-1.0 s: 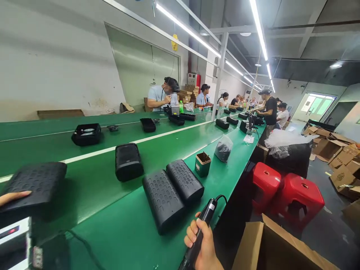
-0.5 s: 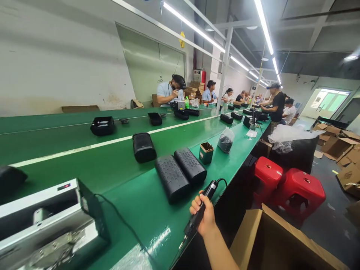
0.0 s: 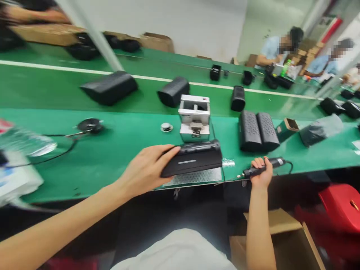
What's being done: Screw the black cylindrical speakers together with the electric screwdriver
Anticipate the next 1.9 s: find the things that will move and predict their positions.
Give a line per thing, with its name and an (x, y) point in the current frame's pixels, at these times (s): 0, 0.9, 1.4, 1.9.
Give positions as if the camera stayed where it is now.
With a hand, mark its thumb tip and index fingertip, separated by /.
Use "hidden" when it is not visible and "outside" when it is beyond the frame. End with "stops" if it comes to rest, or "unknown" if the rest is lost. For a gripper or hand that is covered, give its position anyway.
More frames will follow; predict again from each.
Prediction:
black electric screwdriver: (263, 167) (278, 158) (287, 122) hidden
black cylindrical speaker: (190, 158) hidden hidden (182, 171)
right hand: (270, 154)/(264, 158) (276, 150)/(284, 151) (283, 101)/(285, 99) unknown

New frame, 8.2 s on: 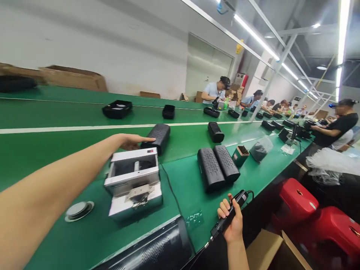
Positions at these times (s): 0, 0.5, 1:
black patterned speaker housing: (157, 138) (158, 127) (188, 156)
left hand: (162, 137)/(152, 141) (165, 120)/(160, 128) (191, 151)/(187, 159)

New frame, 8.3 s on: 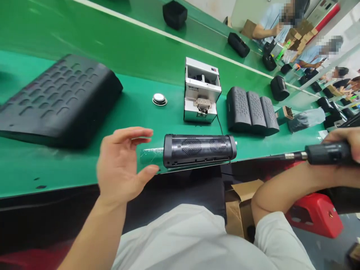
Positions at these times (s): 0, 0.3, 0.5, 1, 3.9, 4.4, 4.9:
black electric screwdriver: (264, 147) (303, 81) (275, 42) (247, 16) hidden hidden (167, 67)
black cylindrical speaker: (200, 150) (201, 151) (201, 153) (201, 154) (195, 140) (191, 144) (193, 148)
left hand: (163, 166)/(151, 135) (186, 166)/(171, 128) (186, 168)/(171, 130) (186, 169)/(171, 132) (157, 125)/(162, 138) (171, 145)/(164, 151) (180, 150)/(165, 150)

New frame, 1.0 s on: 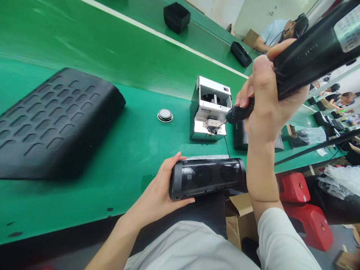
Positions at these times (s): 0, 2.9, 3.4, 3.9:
black electric screwdriver: (292, 71) hidden hidden (209, 132)
black cylindrical speaker: (208, 178) (208, 172) (202, 173) (203, 175)
left hand: (191, 194)/(177, 153) (167, 154)/(170, 167) (183, 179)/(172, 181) (189, 178)/(174, 181)

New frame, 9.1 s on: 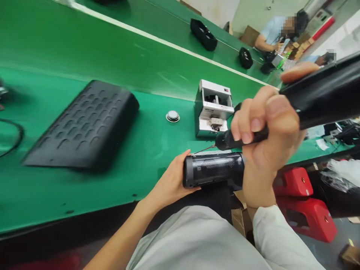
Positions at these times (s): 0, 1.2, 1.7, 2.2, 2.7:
black electric screwdriver: (292, 109) hidden hidden (330, 89) (287, 69)

